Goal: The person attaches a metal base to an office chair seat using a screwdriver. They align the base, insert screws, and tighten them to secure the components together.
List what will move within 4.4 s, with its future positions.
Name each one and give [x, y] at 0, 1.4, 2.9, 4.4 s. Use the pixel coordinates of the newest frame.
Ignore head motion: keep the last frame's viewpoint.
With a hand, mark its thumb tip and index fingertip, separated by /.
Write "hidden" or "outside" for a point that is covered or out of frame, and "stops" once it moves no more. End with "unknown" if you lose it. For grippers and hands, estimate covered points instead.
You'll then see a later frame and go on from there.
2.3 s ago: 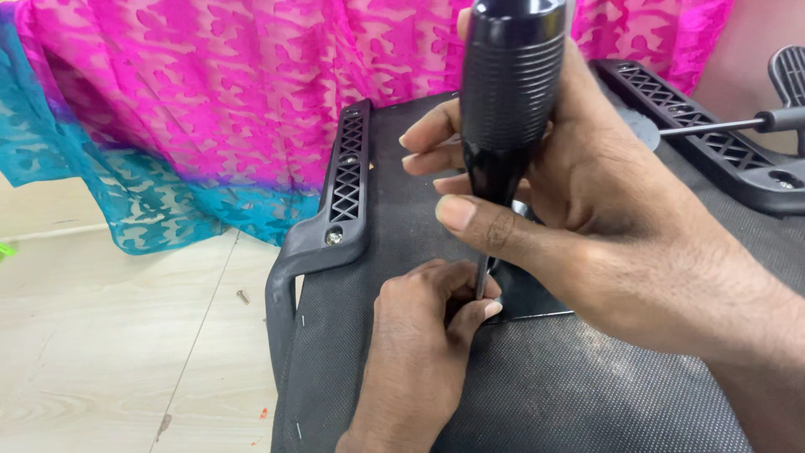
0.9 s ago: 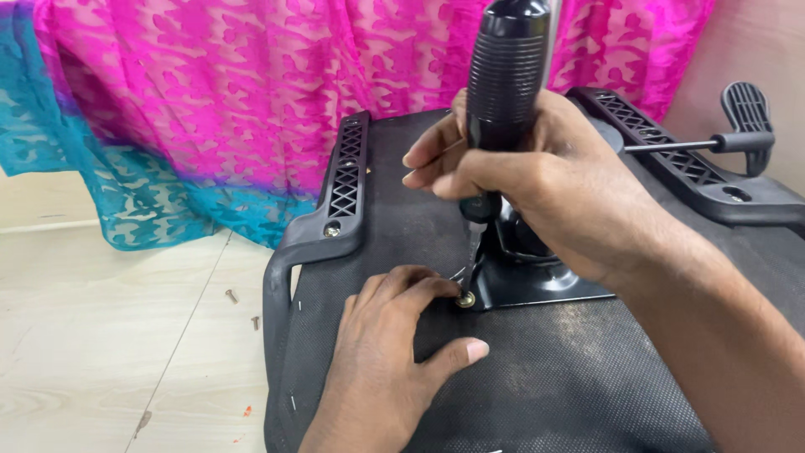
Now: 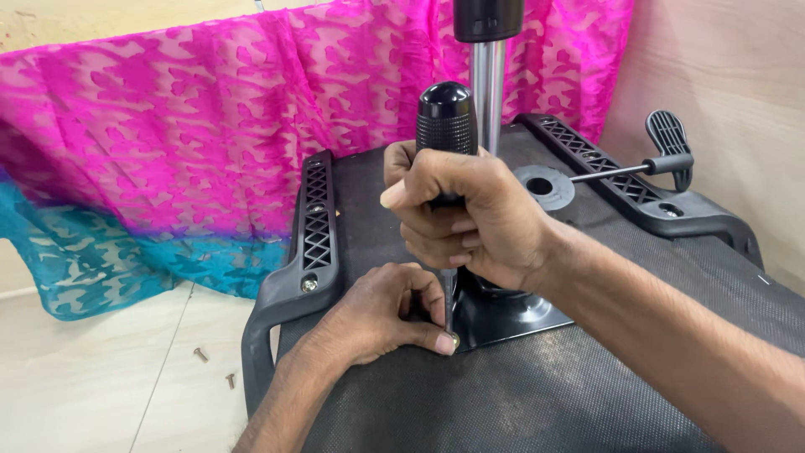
black-handled screwdriver: [448, 189] [438, 163] [540, 196] hidden
silver-headed screw: hidden hidden [143, 343] [629, 273]
left hand: [453, 353]/[433, 326] [314, 322]/[303, 311] [156, 350]/[129, 341] [650, 278]/[604, 246]
right hand: [404, 189]/[441, 196] [360, 159]/[403, 203] [514, 99]/[550, 155] outside

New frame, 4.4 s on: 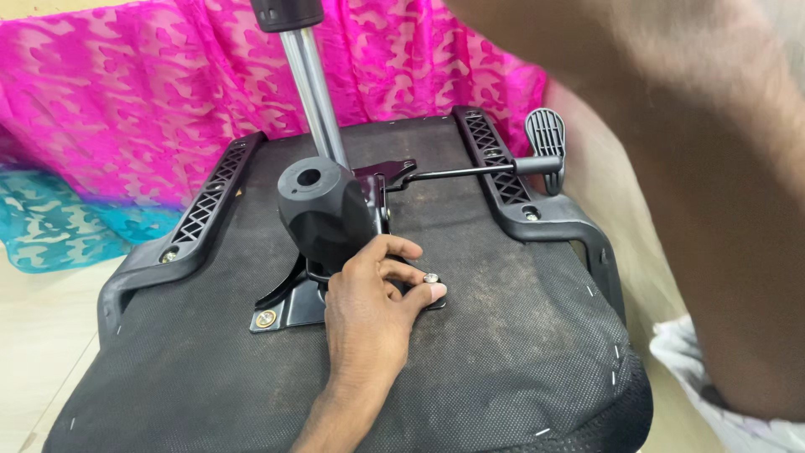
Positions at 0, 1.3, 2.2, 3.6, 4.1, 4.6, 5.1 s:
black-handled screwdriver: hidden [487, 109] [482, 138] [496, 130] [485, 133] [467, 141] [438, 151]
left hand: [446, 285]/[416, 254] [449, 295]/[432, 279] [451, 289]/[438, 267] [430, 287]/[430, 267] [437, 286]/[440, 276] [441, 293]/[433, 276] [438, 295]/[432, 280]
right hand: outside/[527, 18] [452, 79]/[447, 38] [464, 117]/[473, 56] [485, 90]/[487, 61] [471, 86]/[462, 61] [444, 108]/[439, 67] [391, 150]/[424, 46]

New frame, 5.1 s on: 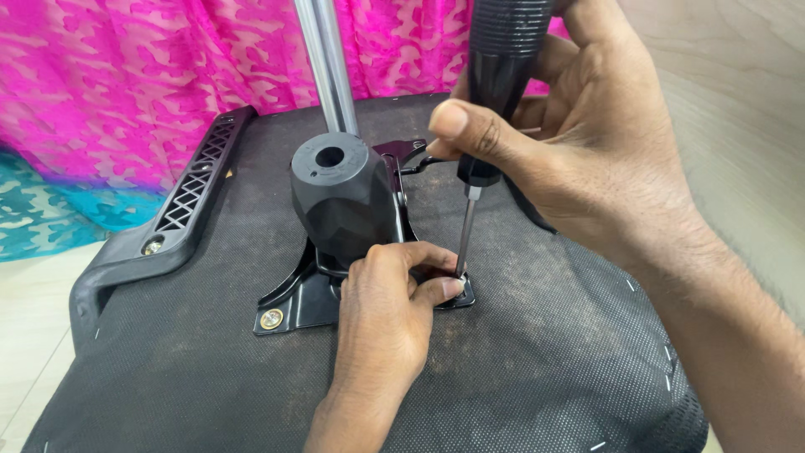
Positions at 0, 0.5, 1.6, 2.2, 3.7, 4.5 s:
black-handled screwdriver: [492, 111] [487, 110] [516, 108] [538, 118] [493, 121] [460, 133]
silver-headed screw: [460, 279] [459, 281] [465, 278] [475, 284] [477, 290] [479, 293]
left hand: [464, 283]/[456, 266] [462, 288]/[454, 271] [484, 287]/[465, 271] [484, 293]/[464, 278] [488, 296]/[458, 280] [494, 310]/[458, 289]
right hand: [436, 107]/outside [456, 151]/[453, 18] [492, 167]/[519, 49] [456, 190]/outside [466, 213]/[446, 156] [428, 221]/[441, 176]

